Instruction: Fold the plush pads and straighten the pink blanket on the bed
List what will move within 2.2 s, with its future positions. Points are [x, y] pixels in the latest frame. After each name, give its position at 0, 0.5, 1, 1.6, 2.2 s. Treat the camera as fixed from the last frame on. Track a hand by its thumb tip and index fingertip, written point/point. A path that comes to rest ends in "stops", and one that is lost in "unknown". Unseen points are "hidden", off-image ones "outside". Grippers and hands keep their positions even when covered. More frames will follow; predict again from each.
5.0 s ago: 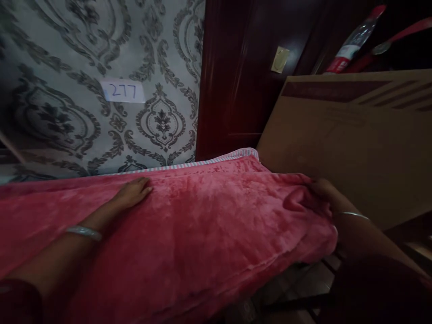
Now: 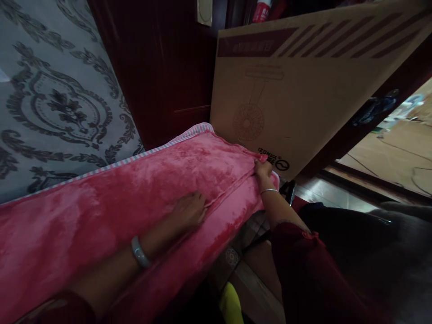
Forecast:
long pink plush pad: [128, 213] [136, 209] [137, 205] [144, 202] [138, 203]
left hand: [205, 207]/[204, 205] [212, 203]/[214, 202] unknown

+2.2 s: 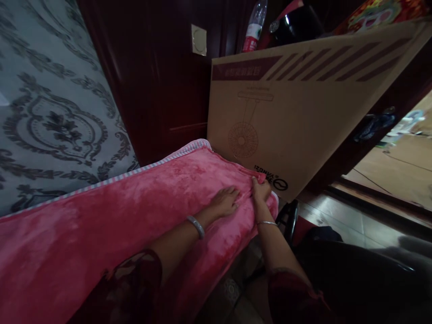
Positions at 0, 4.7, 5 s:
long pink plush pad: [125, 225] hidden [79, 261]
left hand: [237, 204]/[239, 192] [217, 219]/[225, 210] [196, 193]/[199, 194]

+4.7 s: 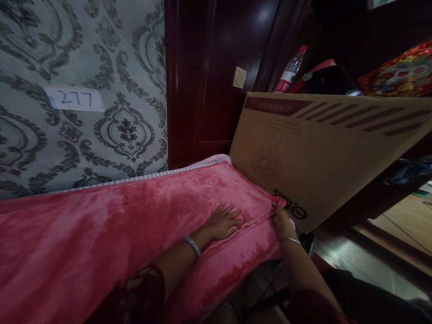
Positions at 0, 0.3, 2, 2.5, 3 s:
long pink plush pad: hidden [123, 237] [113, 259] [115, 246] [115, 250]
left hand: [236, 230]/[243, 224] [221, 202]/[223, 204] [151, 182]/[143, 176] [147, 179]/[146, 173] [156, 186]/[157, 180]

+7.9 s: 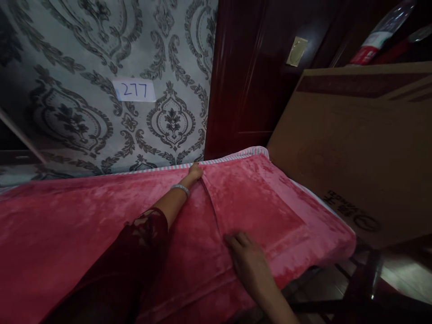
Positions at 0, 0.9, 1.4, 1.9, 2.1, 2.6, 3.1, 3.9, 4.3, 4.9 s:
long pink plush pad: [172, 236] [174, 224] [169, 213] [167, 211] [166, 212] [164, 212] [166, 207] [169, 209] [163, 219] [143, 233]
left hand: [204, 170]/[199, 162] [218, 181]/[214, 171] [227, 192]/[221, 175] [227, 193]/[217, 174] [228, 193]/[216, 174] [219, 181]/[211, 171] [220, 179]/[211, 171] [236, 204]/[233, 184] [246, 233]/[248, 208] [243, 242]/[243, 222]
right hand: [236, 249]/[224, 242] [218, 209]/[215, 193] [229, 168]/[229, 161] [227, 170]/[228, 164] [227, 170]/[228, 164] [227, 170]/[228, 164] [239, 170]/[238, 166] [250, 185]/[248, 177] [267, 197]/[265, 187] [272, 209]/[269, 197]

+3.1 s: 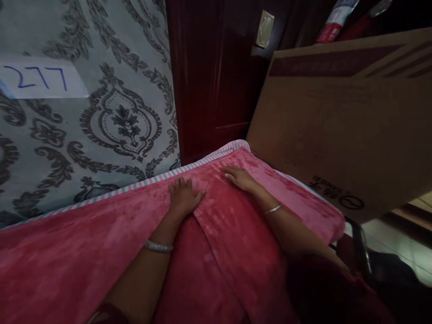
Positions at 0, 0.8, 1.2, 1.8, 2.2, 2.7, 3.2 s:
long pink plush pad: [138, 248] [141, 251] [130, 280] [96, 318] outside outside outside
left hand: [204, 191]/[191, 181] [229, 218]/[221, 193] [249, 258]/[243, 222] [249, 274]/[242, 242] outside/[246, 303] outside/[254, 315] outside
right hand: [224, 175]/[221, 169] [239, 190]/[234, 180] [261, 202]/[256, 188] [267, 213]/[260, 199] [268, 237]/[261, 226] [268, 270]/[251, 250] [246, 275]/[235, 251]

